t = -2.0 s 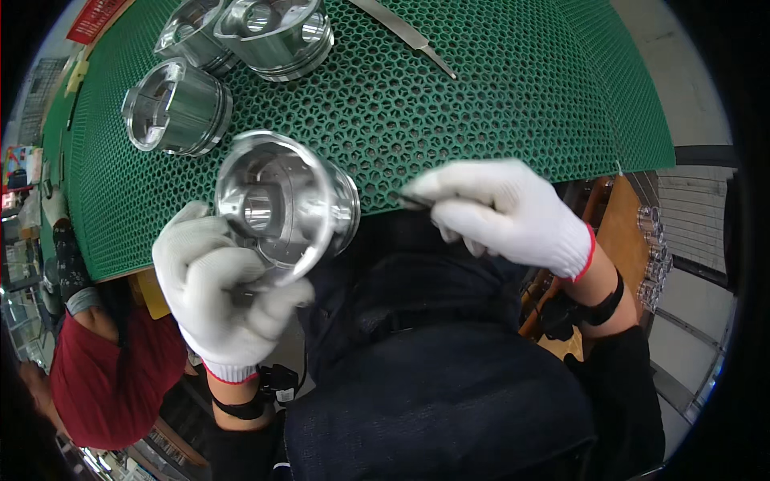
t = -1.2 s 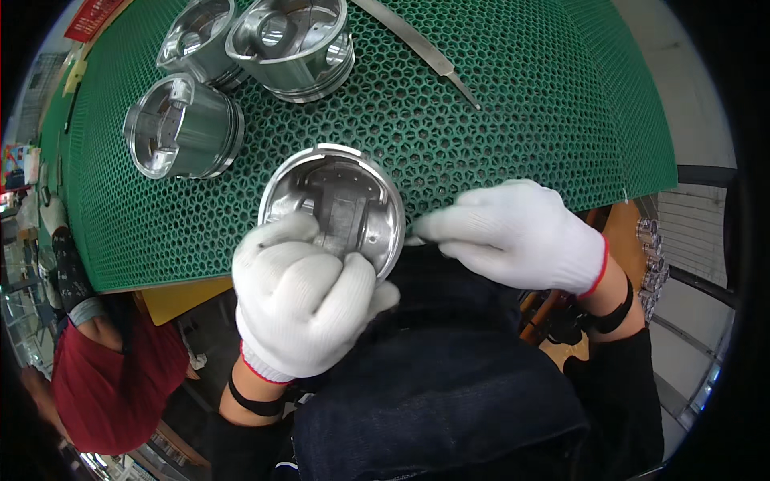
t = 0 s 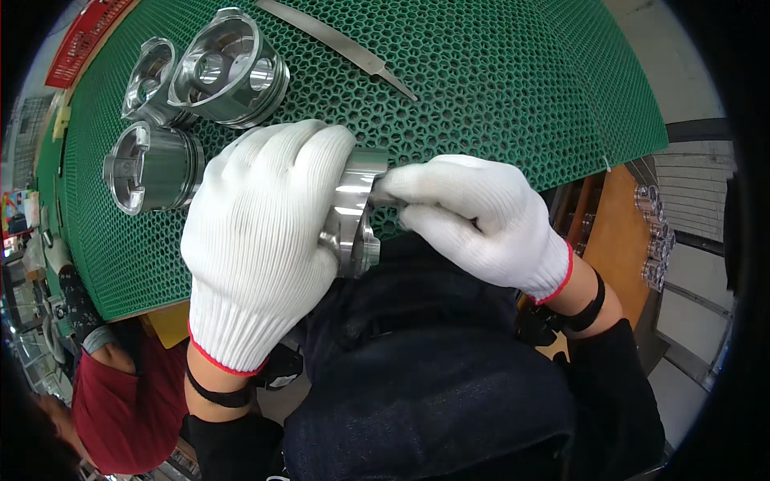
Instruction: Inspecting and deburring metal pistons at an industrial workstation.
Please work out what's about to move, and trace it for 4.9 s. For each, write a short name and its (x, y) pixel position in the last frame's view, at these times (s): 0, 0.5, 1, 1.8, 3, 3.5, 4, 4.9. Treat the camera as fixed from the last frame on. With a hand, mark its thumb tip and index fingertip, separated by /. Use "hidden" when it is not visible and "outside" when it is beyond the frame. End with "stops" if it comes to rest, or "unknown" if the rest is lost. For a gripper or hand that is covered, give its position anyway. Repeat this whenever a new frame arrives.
shiny metal piston: (343, 210) (331, 180) (103, 248) (80, 246) hidden hidden hidden hidden
shiny metal piston: (153, 168) (153, 168) (153, 168) (231, 193) (281, 201) (292, 224) (297, 219) (361, 169)
slim metal deburring scraper: (387, 201) (391, 263) (460, 142) hidden (357, 209) (359, 201) (435, 214) (385, 230)
left hand: (326, 198)/(340, 136) (322, 148)/(336, 115) (108, 260)/(77, 267) (222, 199)/(213, 185) (332, 270)/(309, 249) (337, 277)/(280, 247) (278, 209)/(259, 165) (337, 130)/(351, 107)
right hand: (408, 214)/(386, 192) (430, 247)/(402, 236) (466, 148)/(435, 125) (355, 172)/(313, 145) (401, 199)/(377, 187) (381, 217)/(360, 201) (447, 233)/(415, 213) (433, 222)/(407, 210)

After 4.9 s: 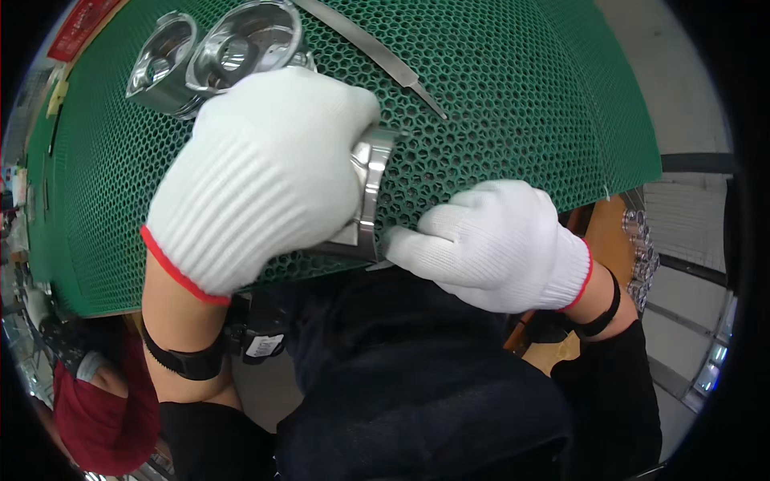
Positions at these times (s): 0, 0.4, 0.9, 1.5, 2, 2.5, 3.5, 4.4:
shiny metal piston: (359, 195) (116, 265) (103, 247) (103, 247) hidden hidden hidden hidden
shiny metal piston: (249, 46) (249, 46) (267, 163) (288, 260) (303, 278) (333, 262) (361, 279) (437, 240)
slim metal deburring scraper: (383, 265) (415, 248) (427, 227) (451, 232) (478, 237) (398, 259) (491, 278) (443, 286)
left hand: (335, 150)/(353, 123) (114, 277)/(89, 271) (266, 220)/(249, 203) (322, 309)/(309, 302) (346, 346)/(297, 303) (382, 309)/(358, 296) (321, 282)/(286, 234) (396, 190)/(403, 164)
right hand: (435, 258)/(408, 244) (443, 251)/(417, 239) (450, 230)/(422, 213) (389, 254)/(366, 246) (492, 250)/(458, 221) (429, 271)/(410, 260) (494, 286)/(471, 270) (481, 281)/(459, 267)

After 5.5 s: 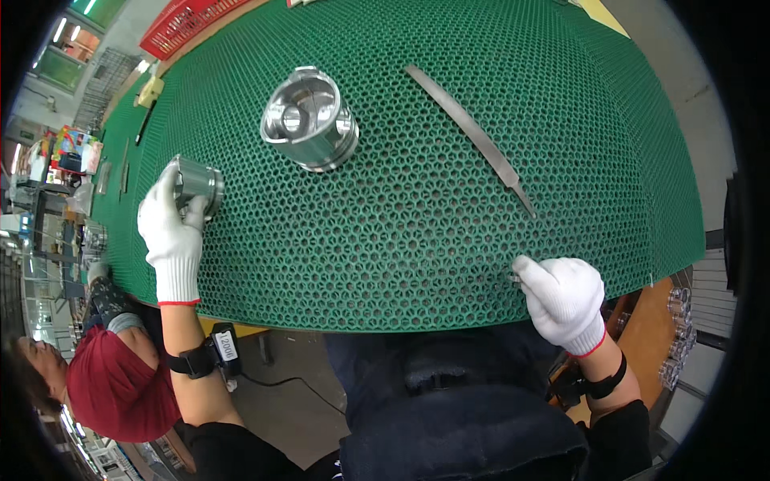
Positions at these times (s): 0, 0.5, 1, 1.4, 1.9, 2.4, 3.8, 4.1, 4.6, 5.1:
shiny metal piston: (309, 119) (370, 272) (402, 302) (383, 308) (413, 269) (408, 305) (502, 299) (493, 276) (207, 183) (196, 181)
slim metal deburring scraper: (515, 278) (516, 269) (496, 301) (479, 326) (441, 277) (462, 281) (490, 326) (500, 327) (352, 133) (352, 133)
flat metal file: (474, 133) (474, 133) (474, 133) (474, 133) (474, 133) (474, 133) (474, 133) (474, 133) (445, 128) (416, 123)
left hand: (218, 199)/(196, 170) (353, 275)/(349, 256) (406, 340)/(396, 324) (418, 378)/(384, 352) (423, 319)/(410, 303) (410, 349)/(388, 314) (501, 278)/(516, 251) (495, 235)/(498, 222) (236, 213)/(196, 176) (386, 206)/(358, 149)
right hand: (531, 284)/(521, 261) (535, 280)/(516, 257) (483, 310)/(459, 286) (504, 339)/(483, 323) (499, 288)/(471, 274) (493, 298)/(479, 285) (528, 337)/(525, 326) (538, 337)/(533, 327) (451, 152)/(432, 98) (419, 203)/(405, 179)

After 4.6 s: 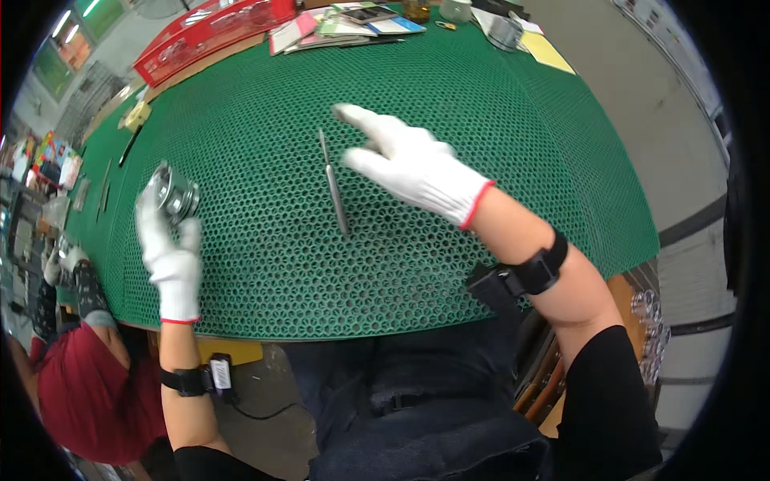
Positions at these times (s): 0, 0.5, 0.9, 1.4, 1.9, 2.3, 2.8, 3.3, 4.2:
flat metal file: (376, 160) (349, 151) (332, 174) (332, 174) (332, 174) (332, 174) hidden hidden hidden
left hand: (197, 222)/(168, 183) (322, 220)/(300, 172) (326, 224)/(305, 171) (346, 286)/(320, 237) (344, 285)/(335, 246) (289, 282)/(310, 234) (455, 256)/(464, 241) (634, 388)/(633, 386) (631, 373)/(621, 367)
right hand: (366, 162)/(355, 124) (348, 214)/(338, 196) (489, 239)/(481, 212) (540, 269)/(537, 234) (537, 283)/(526, 243) (552, 293)/(554, 271) (534, 468)/(525, 464) outside outside

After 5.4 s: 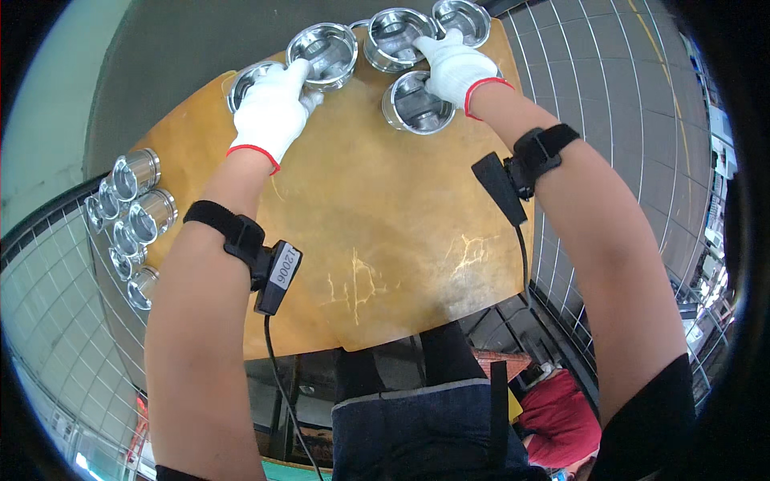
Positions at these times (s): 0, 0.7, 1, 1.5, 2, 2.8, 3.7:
bunch of four metal pistons: (436, 63) (445, 58) (451, 75) (359, 363) (421, 393) (446, 427) outside
bunch of four metal pistons: (292, 72) (201, 276) (188, 294) (179, 298) (182, 298) (342, 463) (303, 475)
left hand: (317, 99)/(306, 77) (210, 285)/(199, 282) (198, 297)/(189, 294) (195, 320)/(184, 289) (190, 311)/(185, 296) (353, 478)/(342, 475) (301, 480)/(295, 480)
right hand: (435, 81)/(418, 42) (452, 67)/(442, 41) (480, 79)/(466, 54) (411, 361)/(386, 347) (456, 404)/(440, 387) (485, 405)/(461, 403) outside/(263, 478)

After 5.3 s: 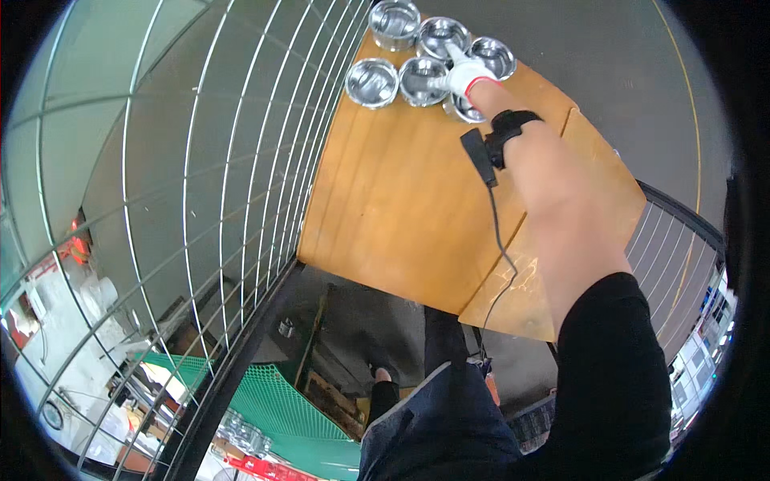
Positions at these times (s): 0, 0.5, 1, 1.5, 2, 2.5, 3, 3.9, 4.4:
bunch of four metal pistons: (456, 70) (456, 140) (438, 403) (259, 425) (250, 429) stops
pair of metal pistons: (383, 54) (383, 54) (383, 54) (383, 54) (383, 54) (383, 54) (389, 60) (373, 425) (281, 438)
right hand: (433, 82)/(450, 42) (467, 144)/(443, 123) (457, 406)/(435, 384) (269, 427)/(266, 420) (295, 400)/(270, 390) (418, 157)/(415, 121) (387, 71)/(404, 39) (393, 417)/(380, 408) (302, 439)/(285, 422)

